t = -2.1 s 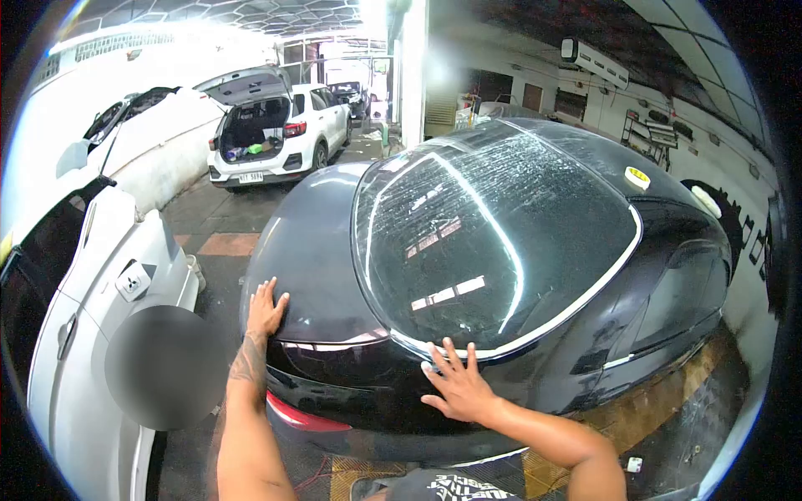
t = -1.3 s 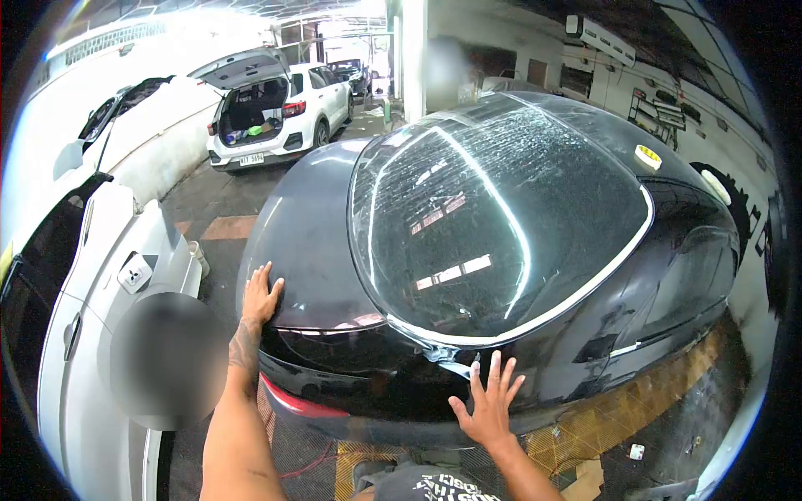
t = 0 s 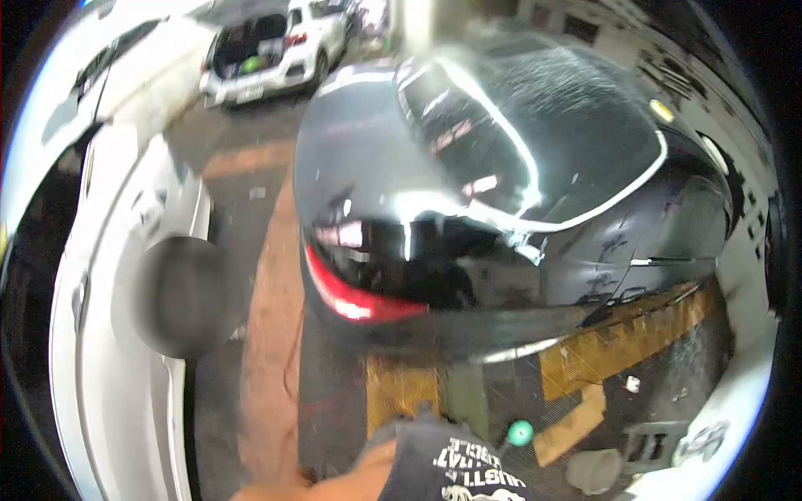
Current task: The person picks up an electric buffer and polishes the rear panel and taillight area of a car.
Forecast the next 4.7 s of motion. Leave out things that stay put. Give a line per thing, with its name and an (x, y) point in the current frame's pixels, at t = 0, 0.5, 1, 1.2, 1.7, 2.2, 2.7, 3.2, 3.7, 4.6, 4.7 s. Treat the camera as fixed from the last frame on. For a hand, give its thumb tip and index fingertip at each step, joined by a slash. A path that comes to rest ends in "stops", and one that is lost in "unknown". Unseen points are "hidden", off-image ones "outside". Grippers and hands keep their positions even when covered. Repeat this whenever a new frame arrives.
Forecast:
electric buffer with green pad: (516, 438) (516, 438) (516, 438) (516, 438) (520, 436) (505, 443) (507, 443) (552, 420) (456, 467) (332, 478) (344, 473)
left hand: (322, 421)/(313, 422) (446, 386)/(440, 383) (520, 414)/(506, 407) (474, 419)/(462, 414) (466, 427)/(463, 417) (463, 421)/(461, 408) (457, 428)/(454, 414) (535, 430)/(531, 430) (438, 462)/(455, 450) (316, 479)/(343, 467) (322, 477)/(348, 464)
right hand: (503, 479)/(514, 472) (533, 400)/(543, 389) (525, 476)/(532, 469) (520, 490)/(526, 493) (513, 441)/(527, 438) (495, 446)/(504, 447) (500, 446)/(505, 442) (558, 452)/(551, 431) (483, 500)/(494, 459) outside/(389, 490) outside/(411, 493)

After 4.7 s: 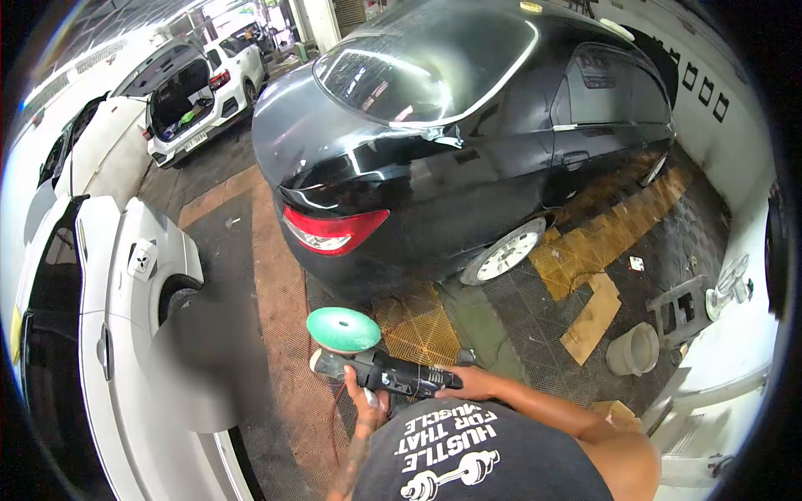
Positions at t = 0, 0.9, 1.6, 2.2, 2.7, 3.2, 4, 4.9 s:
electric buffer with green pad: (363, 364) (482, 177) (468, 168) (450, 159) (460, 162) (432, 168) (403, 153) (429, 167)
left hand: (342, 368)/(364, 353) (506, 211)/(501, 197) (485, 194)/(480, 185) (473, 190)/(468, 183) (481, 187)/(475, 182) (460, 193)/(455, 187) (430, 172)/(429, 172) (457, 190)/(454, 183)
right hand: (437, 399)/(435, 372) (487, 262)/(498, 247) (462, 239)/(471, 233) (459, 225)/(468, 219) (476, 239)/(479, 226) (463, 242)/(458, 236) (440, 222)/(449, 198) (466, 239)/(470, 218)

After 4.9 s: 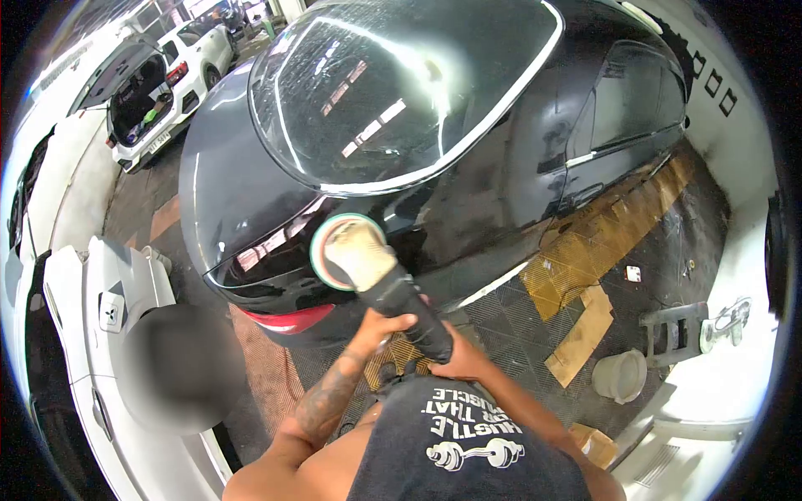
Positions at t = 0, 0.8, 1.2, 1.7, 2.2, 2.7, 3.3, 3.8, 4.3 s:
electric buffer with green pad: (376, 276) (357, 259) (356, 255) (317, 258) (470, 259) (391, 260) (372, 275) (501, 232) (458, 258)
left hand: (414, 319)/(415, 289) (381, 294)/(391, 272) (379, 289)/(397, 267) (341, 283)/(356, 266) (484, 309)/(485, 289) (405, 313)/(407, 286) (388, 317)/(392, 290) (517, 277)/(517, 256) (490, 291)/(478, 254)
right hand: (427, 365)/(438, 322) (405, 353)/(416, 314) (416, 365)/(425, 322) (388, 357)/(391, 321) (456, 367)/(465, 360) (412, 370)/(421, 361) (408, 373)/(423, 359) (483, 329)/(490, 322) (484, 335)/(490, 311)

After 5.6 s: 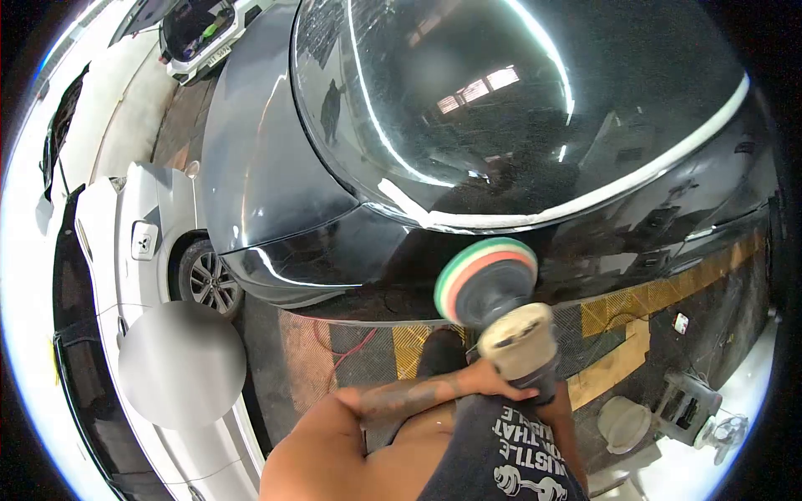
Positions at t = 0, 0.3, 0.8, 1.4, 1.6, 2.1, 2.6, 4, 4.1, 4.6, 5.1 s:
electric buffer with green pad: (514, 336) (519, 318) (576, 299) (506, 309) (428, 321) (546, 326) (512, 306) (585, 302) (558, 308) (428, 332) (341, 338)
left hand: (522, 402)/(541, 351) (544, 393)/(550, 345) (595, 381)/(599, 336) (511, 391)/(528, 350) (447, 390)/(461, 353) (531, 402)/(546, 373) (521, 388)/(534, 349) (576, 378)/(590, 345) (548, 383)/(563, 344) (406, 404)/(426, 360) (349, 399)/(360, 368)
right hand: (519, 411)/(531, 381) (530, 403)/(541, 383) (545, 392)/(558, 377) (480, 376)/(497, 364) (447, 386)/(462, 371) (486, 397)/(493, 391) (498, 398)/(517, 389) (532, 377)/(537, 369) (510, 378)/(522, 366) (409, 394)/(421, 379) (376, 395)/(389, 374)

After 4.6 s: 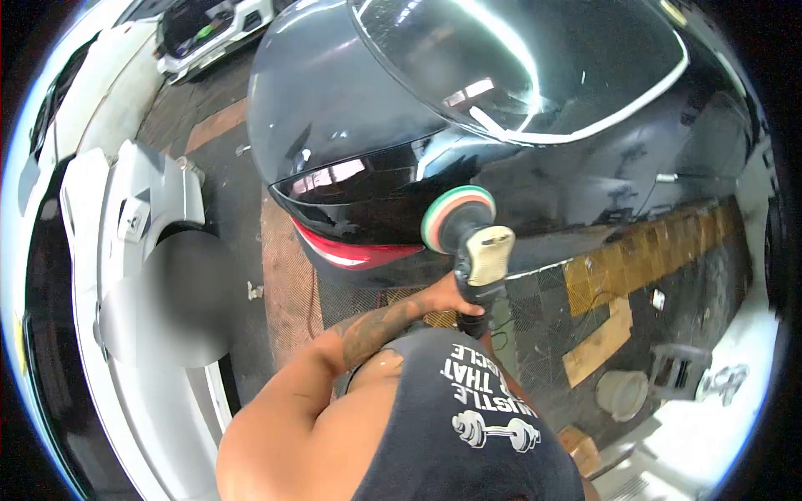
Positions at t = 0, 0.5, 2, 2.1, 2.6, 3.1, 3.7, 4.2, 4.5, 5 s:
electric buffer with green pad: (479, 259) (389, 280) (465, 260) (502, 255) (464, 216) (463, 191) (523, 218) (451, 189) (510, 217) (514, 223)
left hand: (482, 313)/(490, 272) (417, 327)/(425, 294) (462, 319)/(477, 288) (494, 313)/(507, 291) (490, 262)/(502, 243) (474, 225)/(499, 216) (544, 261)/(554, 250) (463, 220)/(487, 210) (534, 261)/(545, 248) (539, 270)/(544, 253)
right hand: (455, 338)/(461, 325) (418, 348)/(426, 328) (432, 343)/(442, 332) (448, 345)/(456, 336) (487, 349)/(490, 326) (496, 335)/(502, 308) (514, 347)/(521, 331) (483, 326)/(493, 307) (506, 344)/(516, 328) (505, 339)/(511, 332)

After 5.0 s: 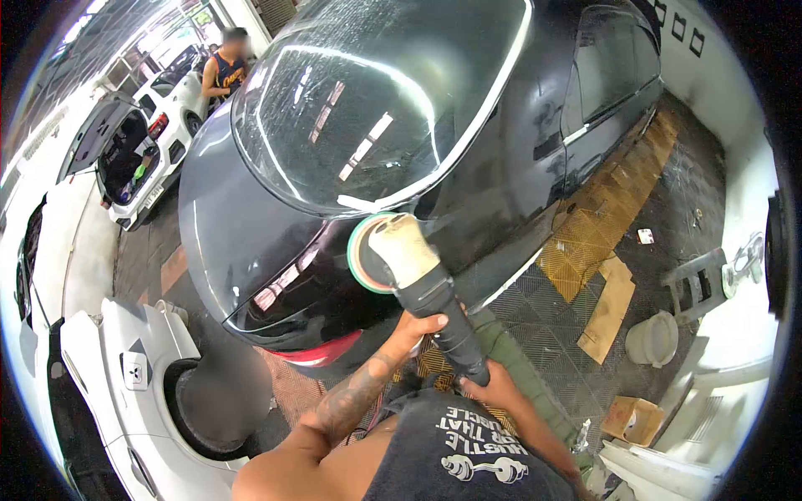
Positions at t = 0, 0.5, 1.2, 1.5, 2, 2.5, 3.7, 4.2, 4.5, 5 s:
electric buffer with green pad: (419, 281) (414, 285) (397, 279) (342, 292) (440, 276) (312, 304) (351, 330) (513, 243) (538, 227) (460, 299)
left hand: (446, 320)/(456, 295) (441, 329)/(450, 302) (419, 316)/(436, 291) (354, 319)/(383, 292) (459, 310)/(467, 293) (321, 331)/(355, 308) (374, 374)/(384, 345) (530, 285)/(530, 268) (551, 267)/(550, 254) (471, 347)/(475, 314)
right hand: (462, 382)/(470, 371) (455, 382)/(460, 372) (455, 383)/(464, 365) (426, 387)/(434, 360) (468, 392)/(477, 386) (391, 407)/(402, 382) (397, 409)/(416, 396) (492, 330)/(497, 330) (505, 314)/(508, 312) (438, 373)/(447, 361)

